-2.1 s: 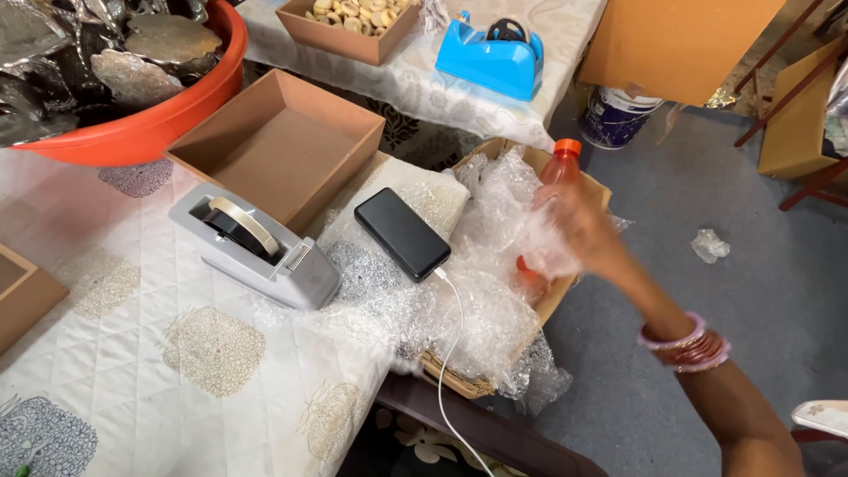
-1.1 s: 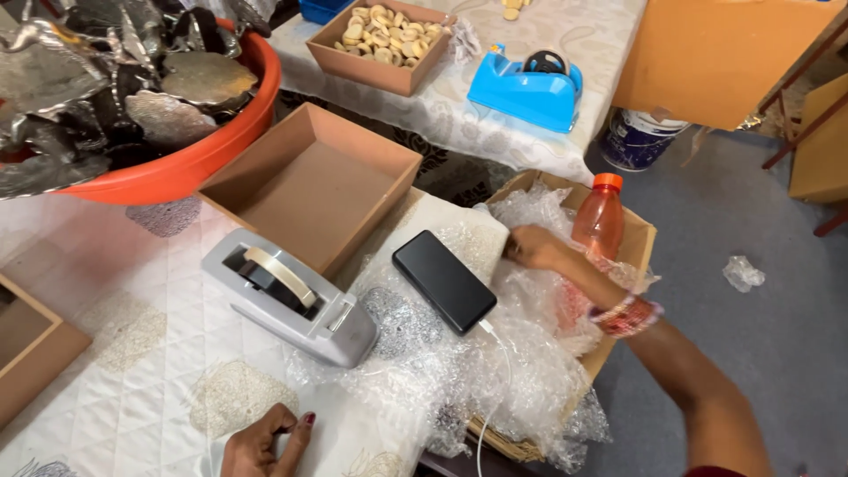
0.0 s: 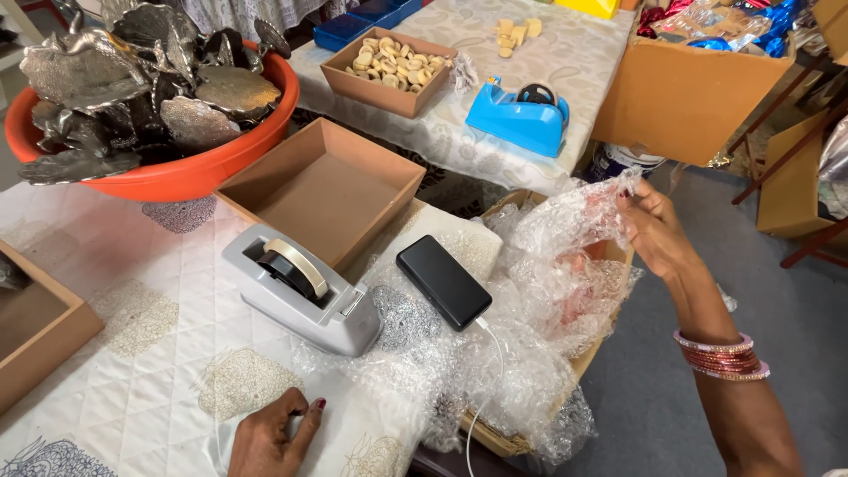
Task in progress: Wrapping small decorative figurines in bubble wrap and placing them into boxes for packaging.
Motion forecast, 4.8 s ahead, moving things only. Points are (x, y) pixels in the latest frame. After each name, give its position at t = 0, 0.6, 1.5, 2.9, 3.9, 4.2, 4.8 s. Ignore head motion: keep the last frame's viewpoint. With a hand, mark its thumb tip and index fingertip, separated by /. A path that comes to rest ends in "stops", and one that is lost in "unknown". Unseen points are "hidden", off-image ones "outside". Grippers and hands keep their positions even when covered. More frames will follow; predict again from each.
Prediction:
clear bubble wrap sheet: (570, 223) (568, 369) outside outside outside outside outside
crumpled bubble wrap piece: (556, 245) (602, 382) (220, 463) outside outside (541, 285) (547, 264)
stack of flat clear plastic bags: (228, 441) (238, 469) outside outside outside outside outside
left hand: (320, 406)/(305, 422) (308, 420)/(302, 444) outside outside outside outside outside
right hand: (614, 200)/(605, 189) (543, 302)/(524, 293) (212, 402)/(191, 402) outside (349, 458)/(374, 423) (542, 278)/(560, 269) (571, 352)/(548, 334)

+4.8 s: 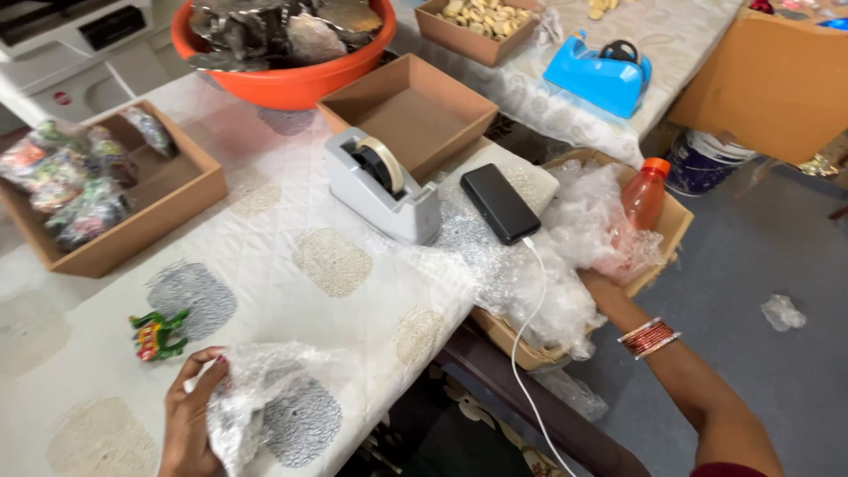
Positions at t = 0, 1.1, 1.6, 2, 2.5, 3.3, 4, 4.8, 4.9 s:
clear bubble wrap sheet: (276, 384) (241, 413) (208, 367) (198, 382) (206, 349) (135, 403) (198, 360) (169, 396) (168, 392)
stack of flat clear plastic bags: (232, 431) outside outside outside stops
left hand: (224, 365)/(223, 353) (170, 387)/(173, 371) (164, 476)/outside (97, 317)/(100, 303) (172, 325)/(171, 329) (128, 326)/(140, 321) (142, 327)/(138, 316) (132, 327)/(149, 329) (126, 328)/(145, 330)
right hand: (598, 296)/(579, 279) (252, 357)/(222, 332) (178, 310)/(161, 302) (141, 325)/(120, 300) (174, 255)/(186, 248) (121, 425)/(90, 417) (163, 287)/(160, 280) (120, 336)/(106, 332) (124, 323)/(103, 317)

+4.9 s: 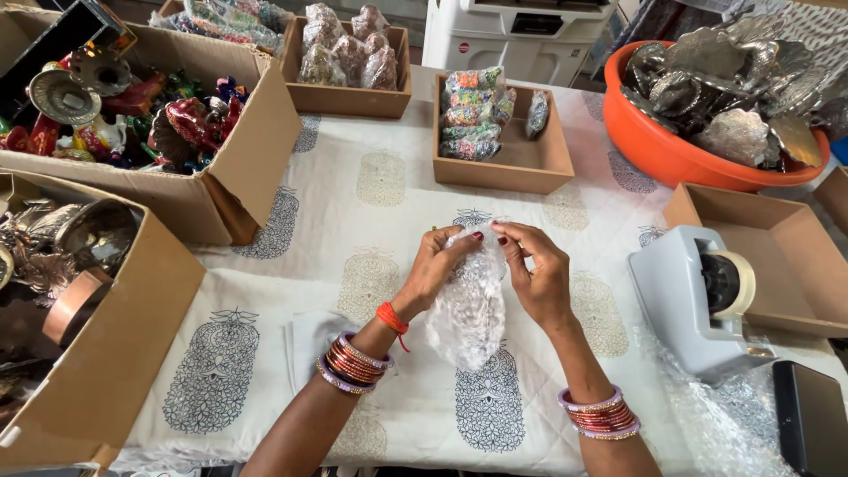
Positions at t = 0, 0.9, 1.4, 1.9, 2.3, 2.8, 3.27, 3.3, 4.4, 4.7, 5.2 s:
clear bubble wrap sheet: (468, 302) (451, 299) (441, 287) (458, 297) (485, 319) (473, 321) (467, 318) (467, 318) (476, 302) (481, 292) (490, 301)
left hand: (476, 239)/(481, 249) (465, 225)/(471, 247) (453, 217)/(461, 237) (477, 242)/(458, 222) (475, 251)/(470, 242) (498, 258)/(498, 237) (490, 246)/(490, 239) stops
right hand: (502, 241)/(495, 227) (497, 251)/(491, 244) (520, 244)/(512, 241) (524, 236)/(519, 233) (519, 238)/(514, 235) (513, 237)/(508, 232) (526, 232)/(524, 210) (526, 232)/(526, 212) (529, 231)/(525, 231) (540, 226)/(534, 227) (536, 221)/(534, 222)

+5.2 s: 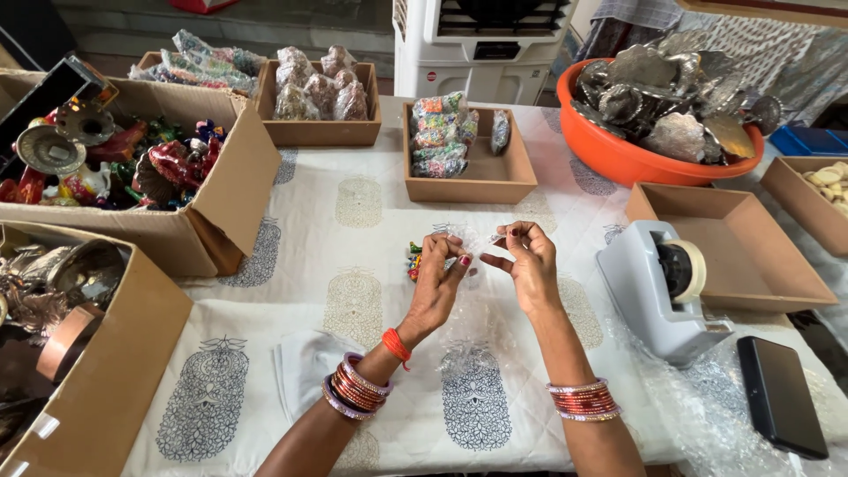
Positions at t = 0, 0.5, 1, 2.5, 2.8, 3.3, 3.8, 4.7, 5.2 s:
clear bubble wrap sheet: (474, 311) (478, 329) (480, 347) (469, 357) (466, 360) (468, 363) (464, 357) (469, 419) (471, 411)
left hand: (468, 258)/(464, 257) (467, 265)/(465, 265) (465, 274)/(463, 276) (471, 287)/(471, 286) (469, 288)/(469, 286) (474, 290)/(474, 290) (472, 289)/(473, 291) (527, 363)/(521, 366) (524, 355)/(514, 360)
right hand: (509, 232)/(507, 234) (513, 222)/(510, 225) (593, 198)/(589, 200) (634, 395)/(632, 388) (634, 397)/(630, 390) (629, 422)/(625, 410) (632, 441)/(630, 430) (619, 404)/(620, 385) (649, 439)/(642, 423)

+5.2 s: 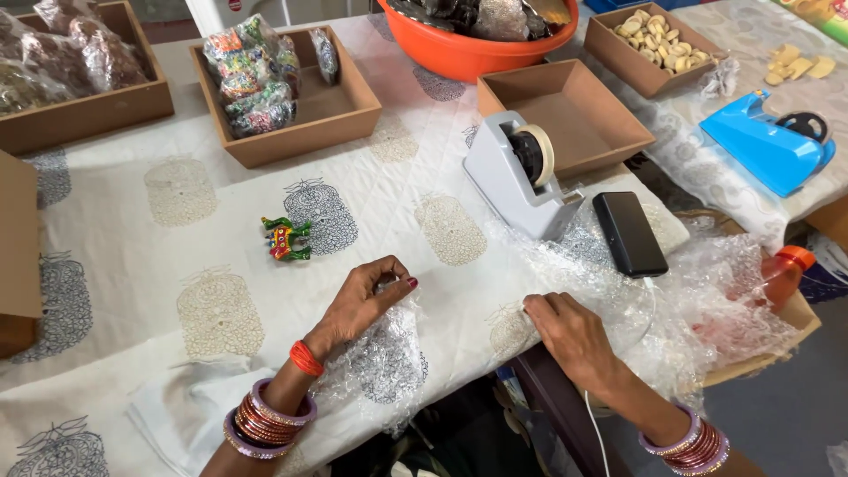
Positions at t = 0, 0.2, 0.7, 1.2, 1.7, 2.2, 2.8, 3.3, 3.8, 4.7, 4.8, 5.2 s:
clear bubble wrap sheet: (378, 360) (376, 362) (378, 354) (379, 353) (378, 352) (382, 360) (377, 355) (380, 356) (403, 341) (426, 361) (422, 356) (436, 343)
left hand: (412, 284)/(405, 293) (411, 284)/(403, 292) (409, 278)/(404, 283) (406, 274)/(402, 279) (406, 274)/(402, 280) (407, 275)/(403, 281) (408, 277)/(403, 281) (408, 277)/(406, 278) (403, 282)/(406, 265) (428, 324)/(427, 260) (414, 302)/(414, 250) (412, 292)/(423, 263)
right hand: (541, 311)/(532, 300) (529, 314)/(526, 302) (517, 357)/(517, 301) (536, 307)/(535, 296) (517, 361)/(514, 319) (533, 326)/(522, 320) (529, 320)/(524, 308) (536, 317)/(526, 288) (524, 330)/(524, 308) (438, 301)/(434, 273) (436, 292)/(432, 273) (431, 276)/(435, 267)

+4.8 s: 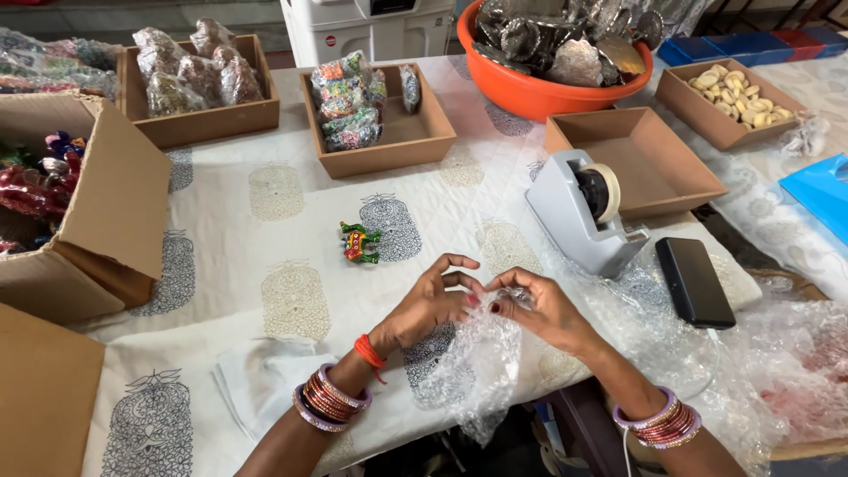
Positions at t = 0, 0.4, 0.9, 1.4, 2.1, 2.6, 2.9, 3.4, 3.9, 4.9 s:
clear bubble wrap sheet: (474, 368) (489, 357) (516, 363) (465, 373) (438, 377) (436, 382) (436, 382) (458, 374) (507, 381) (450, 358)
left hand: (473, 315)/(477, 268) (472, 305)/(485, 280) (459, 289)/(463, 294) (461, 283)/(465, 290) (471, 288)/(473, 289) (470, 292)/(475, 282) (471, 290)/(476, 283) (463, 305)/(471, 280) (448, 276)/(450, 314) (486, 315)/(487, 314)
right hand: (493, 310)/(490, 292) (490, 294)/(495, 286) (499, 297)/(494, 283) (486, 312)/(481, 299) (487, 302)/(477, 291) (480, 321)/(467, 308) (478, 321)/(474, 310) (500, 302)/(502, 297) (514, 298)/(515, 292) (507, 293)/(507, 288)

